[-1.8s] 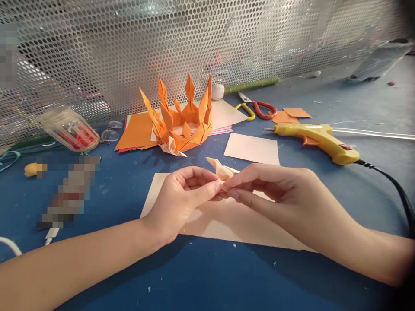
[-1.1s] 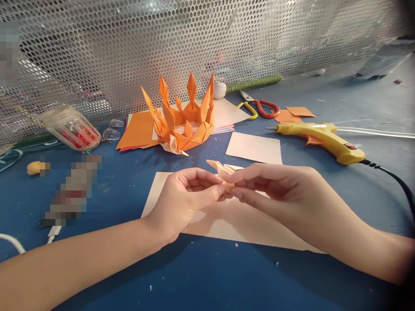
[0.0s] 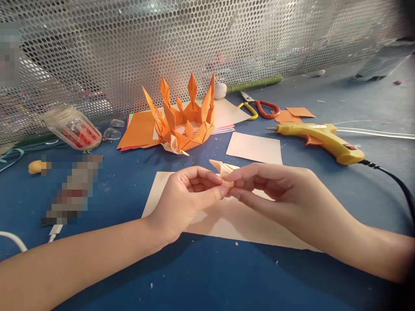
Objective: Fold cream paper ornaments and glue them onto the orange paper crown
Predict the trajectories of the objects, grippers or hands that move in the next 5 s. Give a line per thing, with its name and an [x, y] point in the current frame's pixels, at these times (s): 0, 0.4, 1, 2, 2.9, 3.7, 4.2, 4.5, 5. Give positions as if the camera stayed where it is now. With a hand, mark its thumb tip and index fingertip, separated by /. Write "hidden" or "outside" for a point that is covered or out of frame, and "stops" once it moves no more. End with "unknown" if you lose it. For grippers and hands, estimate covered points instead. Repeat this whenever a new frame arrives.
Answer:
folded cream paper ornament: [225, 174] [225, 173] [230, 172] [232, 181] [227, 182] [216, 179] [219, 181] [220, 187] [229, 200]
left hand: [246, 195]/[223, 187] [234, 195]/[220, 187] [241, 191]/[229, 183] [240, 202]/[229, 190] [236, 191]/[231, 191] [228, 192]/[253, 201] [231, 197]/[257, 207] [235, 203]/[250, 206] [243, 203]/[238, 203]
right hand: [226, 188]/[221, 187] [229, 190]/[225, 196] [237, 189]/[229, 191] [235, 196]/[246, 200] [241, 191]/[236, 200] [243, 196]/[240, 205] [248, 189]/[248, 198] [251, 198]/[265, 201] [254, 200]/[286, 225]

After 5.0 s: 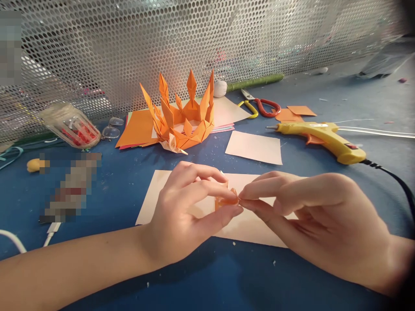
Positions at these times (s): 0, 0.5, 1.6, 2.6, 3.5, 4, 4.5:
folded cream paper ornament: [226, 200] [226, 204] [216, 168] [215, 154] [220, 165] stops
yellow hot glue gun: [324, 138] [324, 138] hidden [303, 106] [274, 139] stops
left hand: [240, 203]/[235, 203] [246, 213]/[239, 209] [223, 163]/[202, 164] [206, 160]/[196, 156] [210, 164]/[198, 160] stops
right hand: [251, 200]/[282, 226] [249, 200]/[284, 217] [260, 137]/[265, 142] [288, 127]/[280, 131] [262, 149]/[265, 142] [267, 143]/[272, 132] [266, 151]/[271, 143]

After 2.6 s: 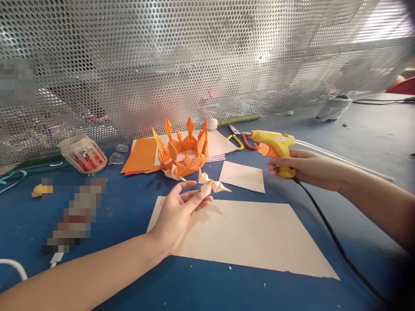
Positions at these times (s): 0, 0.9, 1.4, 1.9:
folded cream paper ornament: [212, 184] [216, 193] stops
yellow hot glue gun: [276, 147] [259, 169] stops
right hand: [267, 162]/[262, 164] [250, 178]/[253, 172] [254, 173]/[257, 164] [254, 179]/[258, 172]

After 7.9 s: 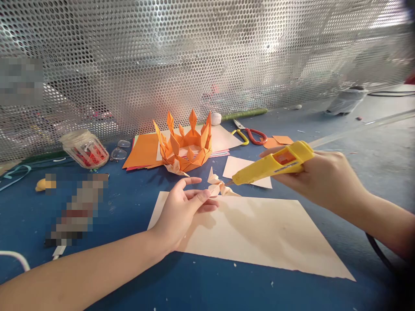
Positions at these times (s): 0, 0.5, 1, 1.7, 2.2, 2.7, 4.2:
folded cream paper ornament: [219, 186] [219, 185] [219, 185] [217, 184] [218, 183] [221, 191] [245, 190]
yellow hot glue gun: [278, 162] [279, 163] [281, 163] [279, 166] [268, 157] [292, 157] [389, 150]
left hand: [210, 186]/[200, 181] [208, 186]/[200, 181] [207, 187]/[199, 180] [206, 186]/[198, 179] [207, 186]/[199, 180] [217, 192]/[204, 179] [260, 193]/[275, 187]
right hand: [274, 167]/[275, 168] [273, 164]/[273, 164] [265, 166]/[274, 164] [268, 167]/[281, 171] [267, 160]/[282, 160] [280, 145]/[297, 145] [239, 207]/[232, 191]

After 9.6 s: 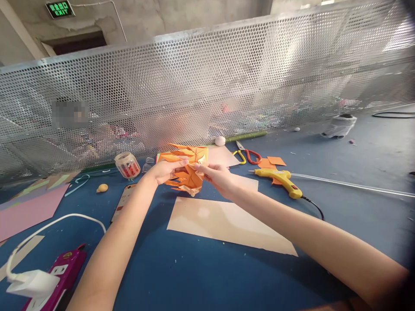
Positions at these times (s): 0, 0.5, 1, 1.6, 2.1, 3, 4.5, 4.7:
folded cream paper ornament: [200, 165] [202, 170] [205, 174] [205, 175] [205, 176] [202, 176] hidden hidden
orange paper crown: hidden [186, 172] [188, 174] [188, 174] [189, 175] [186, 173] [178, 161] [180, 164]
right hand: [193, 164]/[191, 163] [193, 169]/[190, 167] [195, 171]/[190, 173] [195, 173]/[190, 173] [194, 174]/[189, 175] [193, 175]/[188, 176] [174, 213]/[173, 209] [173, 222]/[172, 215]

